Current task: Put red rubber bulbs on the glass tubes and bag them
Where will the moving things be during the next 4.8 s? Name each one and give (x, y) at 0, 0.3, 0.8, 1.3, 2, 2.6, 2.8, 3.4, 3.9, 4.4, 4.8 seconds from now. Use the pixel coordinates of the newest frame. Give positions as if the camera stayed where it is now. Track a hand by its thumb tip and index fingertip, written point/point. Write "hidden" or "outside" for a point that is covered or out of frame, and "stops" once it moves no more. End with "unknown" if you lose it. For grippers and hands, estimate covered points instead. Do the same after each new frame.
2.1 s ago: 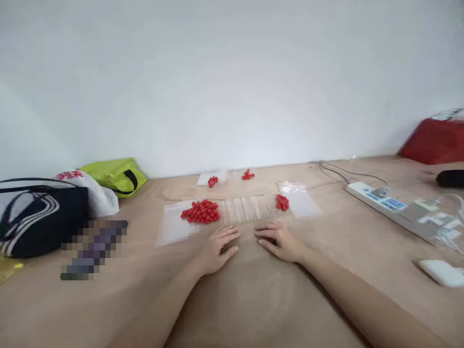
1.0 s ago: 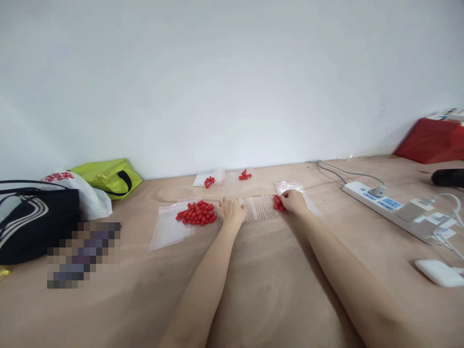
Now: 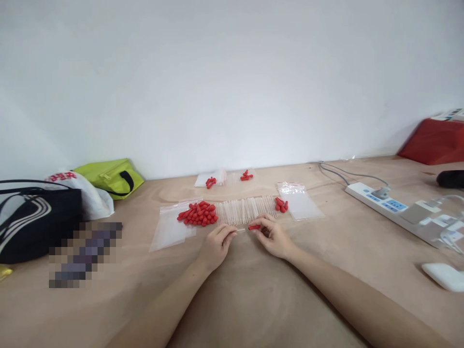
red rubber bulb: (254, 227) (253, 232) (253, 234) (255, 238) (258, 233) (255, 237) (257, 234) (268, 203) (283, 195) stops
clear glass tube: (240, 230) (240, 234) (241, 237) (242, 240) (243, 235) (243, 238) (244, 235) (253, 219) hidden hidden hidden
left hand: (234, 233)/(238, 234) (236, 236)/(240, 235) (237, 238)/(244, 236) (239, 239)/(246, 238) (235, 235)/(237, 235) (237, 238)/(238, 243) (237, 236)/(238, 240) (239, 235)/(242, 228) (237, 234)/(240, 236) (242, 210)/(238, 211) (243, 205)/(240, 206)
right hand: (255, 231)/(249, 228) (252, 235)/(249, 235) (251, 238)/(245, 239) (250, 242)/(247, 242) (253, 237)/(251, 233) (252, 241)/(254, 241) (252, 237)/(252, 237) (261, 208)/(258, 209) (289, 199)/(288, 203) (280, 199)/(282, 204) (281, 195)/(280, 198)

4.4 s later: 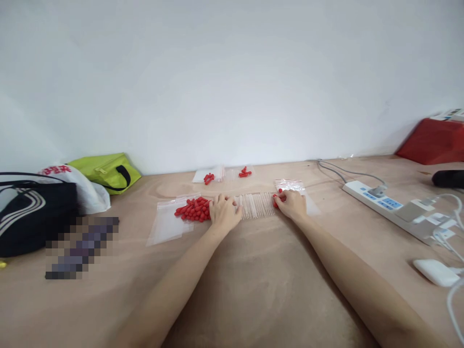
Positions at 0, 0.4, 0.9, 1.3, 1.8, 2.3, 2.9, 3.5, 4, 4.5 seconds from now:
red rubber bulb: hidden (275, 189) (253, 220) (251, 222) (253, 227) (254, 232) (252, 233) (252, 233) (253, 213) (289, 183)
clear glass tube: hidden hidden (236, 223) (238, 224) (241, 228) (241, 232) (242, 234) (242, 234) (241, 222) (294, 198)
left hand: (239, 207)/(235, 207) (240, 201)/(237, 203) (230, 226)/(235, 224) (231, 226)/(236, 226) (234, 229)/(239, 228) (235, 232)/(241, 232) (240, 233)/(243, 236) (241, 233)/(242, 237) (240, 227)/(244, 226) (246, 241)/(252, 235)
right hand: (277, 196)/(279, 201) (278, 192)/(277, 195) (256, 220)/(248, 218) (253, 224)/(246, 223) (250, 228)/(245, 230) (248, 236)/(249, 235) (247, 236)/(248, 236) (246, 236)/(247, 237) (246, 221)/(250, 217) (288, 188)/(287, 184)

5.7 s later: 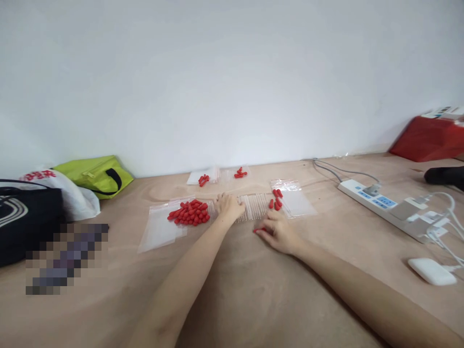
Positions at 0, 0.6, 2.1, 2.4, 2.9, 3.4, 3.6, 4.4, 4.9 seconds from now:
red rubber bulb: (258, 230) (258, 229) (250, 233) (250, 236) (250, 239) (251, 234) (255, 231) (254, 236) (274, 180)
clear glass tube: hidden hidden (238, 235) (238, 237) (240, 240) (240, 236) (241, 233) (240, 237) (269, 204)
left hand: (243, 203)/(237, 204) (240, 201)/(238, 201) (236, 236)/(238, 239) (237, 237)/(239, 240) (238, 239)/(240, 241) (239, 237)/(242, 237) (232, 234)/(235, 236) (232, 237)/(234, 241) (238, 242)/(243, 234)
right hand: (259, 227)/(259, 229) (258, 231)/(258, 233) (248, 237)/(242, 236) (248, 239)/(242, 237) (245, 243)/(245, 242) (245, 237)/(247, 237) (251, 233)/(252, 232) (248, 238)/(251, 238) (271, 187)/(269, 180)

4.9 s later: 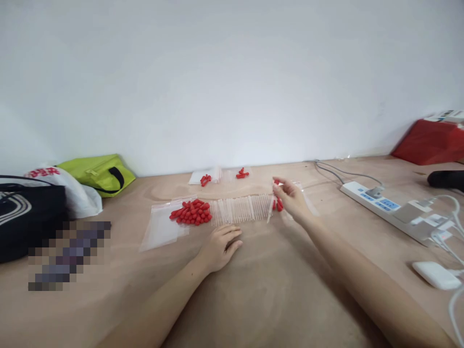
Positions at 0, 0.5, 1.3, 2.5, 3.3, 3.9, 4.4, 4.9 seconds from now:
red rubber bulb: (277, 181) (278, 191) hidden hidden hidden hidden hidden hidden
clear glass tube: (271, 205) (289, 207) hidden hidden hidden hidden hidden hidden
red rubber bulb: hidden hidden (279, 204) (254, 234) (253, 228) (251, 235) (251, 238) (251, 242)
clear glass tube: hidden hidden hidden hidden (236, 229) (238, 234) (241, 238) (241, 242)
left hand: (240, 242)/(245, 234) (239, 242)/(245, 235) (240, 242)/(245, 235) (222, 205)/(215, 208) (233, 233)/(235, 231) (235, 237)/(239, 235) (236, 240)/(242, 238) (238, 243)/(244, 240)
right hand: (274, 187)/(272, 181) (279, 192)/(279, 187) (281, 205)/(289, 208) (255, 236)/(257, 233) (255, 231)/(248, 227) (250, 239)/(243, 235) (249, 241)/(245, 241) (247, 246)/(246, 245)

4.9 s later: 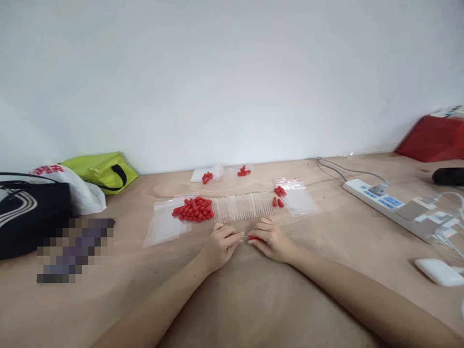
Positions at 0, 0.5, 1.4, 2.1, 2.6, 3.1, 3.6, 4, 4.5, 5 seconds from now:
red rubber bulb: (253, 238) (253, 238) (257, 231) (255, 223) (295, 171) (280, 188) hidden hidden hidden hidden
clear glass tube: (243, 238) (243, 239) (242, 231) (242, 226) (282, 190) (289, 206) hidden hidden hidden hidden
red rubber bulb: (281, 203) (281, 203) (281, 203) (281, 203) (281, 203) (281, 203) (281, 203) (284, 202) (261, 227) (262, 228)
left hand: (240, 238)/(246, 236) (244, 237)/(249, 237) (234, 232)/(236, 235) (235, 232)/(237, 232) (234, 234)/(239, 232) (235, 234)/(239, 231) (235, 234)/(239, 232) (234, 234)/(239, 232) (235, 217)/(235, 219) (254, 199)/(247, 200)
right hand: (249, 242)/(248, 241) (247, 241)/(248, 241) (251, 234)/(252, 235) (252, 228)/(247, 226) (287, 175)/(289, 164) (277, 191)/(282, 187) (282, 205)/(286, 202) (285, 204)/(288, 202) (265, 232)/(265, 231) (260, 230)/(266, 231)

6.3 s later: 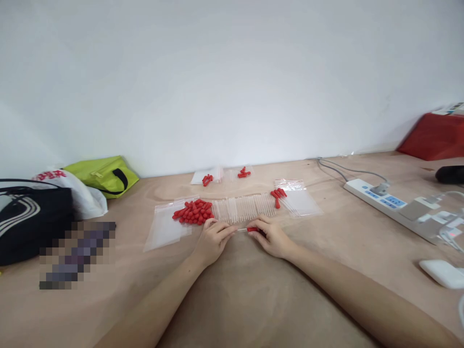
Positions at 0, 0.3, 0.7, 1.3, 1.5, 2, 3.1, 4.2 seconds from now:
red rubber bulb: (253, 229) (253, 234) (252, 236) (252, 236) (251, 237) (253, 223) (275, 194) (275, 194)
red rubber bulb: (277, 204) (277, 204) (277, 204) (277, 204) (277, 204) (277, 204) hidden (247, 233)
left hand: (232, 232)/(237, 230) (233, 234)/(240, 233) (233, 236)/(240, 236) (237, 237)/(242, 238) (239, 237)/(243, 239) (239, 234)/(240, 224) (237, 235)/(240, 235) (232, 204)/(224, 207)
right hand: (252, 232)/(247, 233) (250, 236)/(245, 235) (250, 241)/(246, 240) (248, 240)/(247, 239) (247, 240)/(247, 240) (248, 227)/(250, 222) (276, 199)/(281, 205) (250, 234)/(254, 235)

